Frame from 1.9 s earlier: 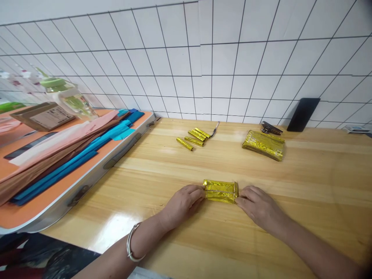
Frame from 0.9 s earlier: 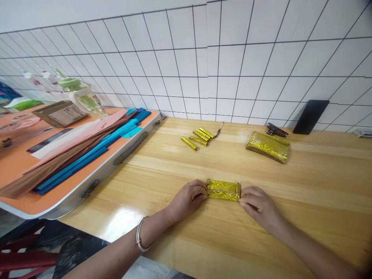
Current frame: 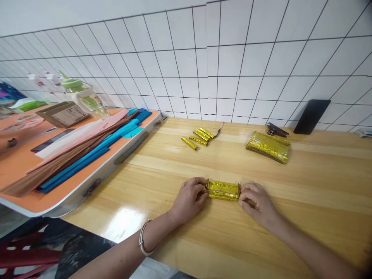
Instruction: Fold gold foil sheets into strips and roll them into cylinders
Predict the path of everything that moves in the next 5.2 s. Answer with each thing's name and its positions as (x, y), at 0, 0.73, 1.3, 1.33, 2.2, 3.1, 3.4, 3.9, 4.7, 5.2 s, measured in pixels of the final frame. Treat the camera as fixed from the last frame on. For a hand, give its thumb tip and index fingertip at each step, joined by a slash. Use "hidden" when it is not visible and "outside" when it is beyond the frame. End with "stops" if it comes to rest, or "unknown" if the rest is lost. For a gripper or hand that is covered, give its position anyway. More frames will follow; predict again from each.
left hand: (205, 193)/(207, 196) (205, 194)/(205, 196) (205, 194)/(203, 196) (205, 194)/(203, 196) (204, 194)/(202, 194) (213, 204)/(225, 200) (213, 203)/(224, 200) (212, 203)/(224, 199) (207, 206)/(219, 201) (194, 208)/(210, 203)
right hand: (243, 202)/(243, 204) (242, 201)/(242, 204) (242, 202)/(242, 205) (242, 202)/(242, 205) (242, 202)/(243, 205) (242, 202)/(242, 205) (242, 201)/(243, 205) (241, 202)/(240, 201) (242, 208)/(227, 201) (254, 208)/(232, 203)

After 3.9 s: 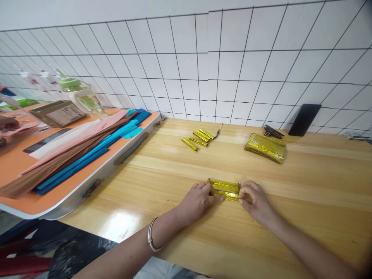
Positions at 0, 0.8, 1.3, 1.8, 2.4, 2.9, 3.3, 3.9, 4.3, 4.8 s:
left hand: (215, 201)/(226, 197) (210, 204)/(221, 199) (197, 206)/(213, 200) (196, 203)/(209, 199) (201, 205)/(213, 196) (207, 206)/(212, 202) (216, 213)/(226, 198) (220, 214)/(223, 197) (217, 212)/(220, 196) (204, 206)/(213, 199)
right hand: (242, 199)/(241, 199) (243, 206)/(229, 199) (254, 205)/(233, 200) (262, 208)/(240, 202) (263, 208)/(241, 202) (252, 210)/(239, 202) (256, 211)/(240, 203) (242, 215)/(227, 198) (239, 212)/(226, 198) (256, 216)/(240, 202)

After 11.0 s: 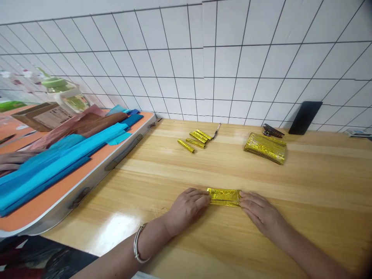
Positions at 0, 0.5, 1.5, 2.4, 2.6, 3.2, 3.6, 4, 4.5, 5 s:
left hand: (206, 204)/(211, 204) (208, 205)/(209, 208) (207, 199)/(208, 199) (206, 197)/(208, 199) (206, 195)/(207, 197) (206, 194)/(208, 196) stops
right hand: (247, 208)/(240, 205) (248, 207)/(241, 206) (246, 200)/(242, 200) (246, 200)/(241, 199) (247, 198)/(241, 196) (245, 195)/(241, 196) (245, 195)/(240, 194) (244, 194)/(239, 195) (243, 192)/(238, 193) (242, 191)/(238, 194)

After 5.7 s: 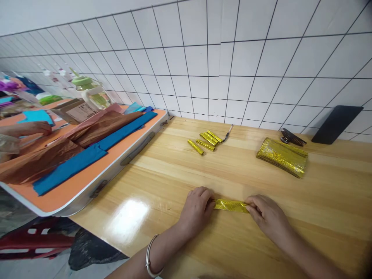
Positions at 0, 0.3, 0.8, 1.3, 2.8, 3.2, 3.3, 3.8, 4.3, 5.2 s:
folded gold foil sheet: (231, 205) (230, 206) (232, 208) (231, 207) (241, 210) (243, 208) stops
left hand: (212, 202)/(214, 201) (212, 201)/(213, 204) (211, 210)/(220, 210) (209, 207)/(216, 207) (241, 212)/(237, 212) (237, 209)/(238, 211) (238, 207)/(238, 208) (241, 209)/(241, 210) (241, 210)/(239, 212) (241, 206)/(236, 207)
right hand: (250, 207)/(247, 206) (250, 206)/(247, 208) (251, 207)/(244, 201) (250, 208)/(247, 209) (258, 212)/(250, 209) (255, 209)/(250, 204) (253, 210)/(252, 201) (254, 212)/(254, 217) (254, 209)/(253, 216) (258, 209)/(253, 211)

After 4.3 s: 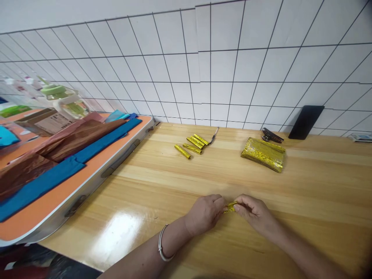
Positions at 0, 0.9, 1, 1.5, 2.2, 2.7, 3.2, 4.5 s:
folded gold foil sheet: (227, 207) (226, 205) (226, 203) (228, 196) (226, 190) (226, 190) (226, 191) (222, 201)
left hand: (225, 209)/(223, 210) (224, 204)/(221, 205) (222, 201)/(219, 202) (215, 197)/(218, 192) (214, 192)/(208, 188) (214, 190)/(208, 185) (213, 189)/(209, 189) (205, 196)/(207, 197)
right hand: (236, 206)/(236, 212) (239, 205)/(235, 208) (241, 203)/(236, 205) (245, 197)/(241, 198) (244, 193)/(241, 195) (243, 194)/(241, 195) (243, 194)/(240, 196) (238, 200)/(242, 206)

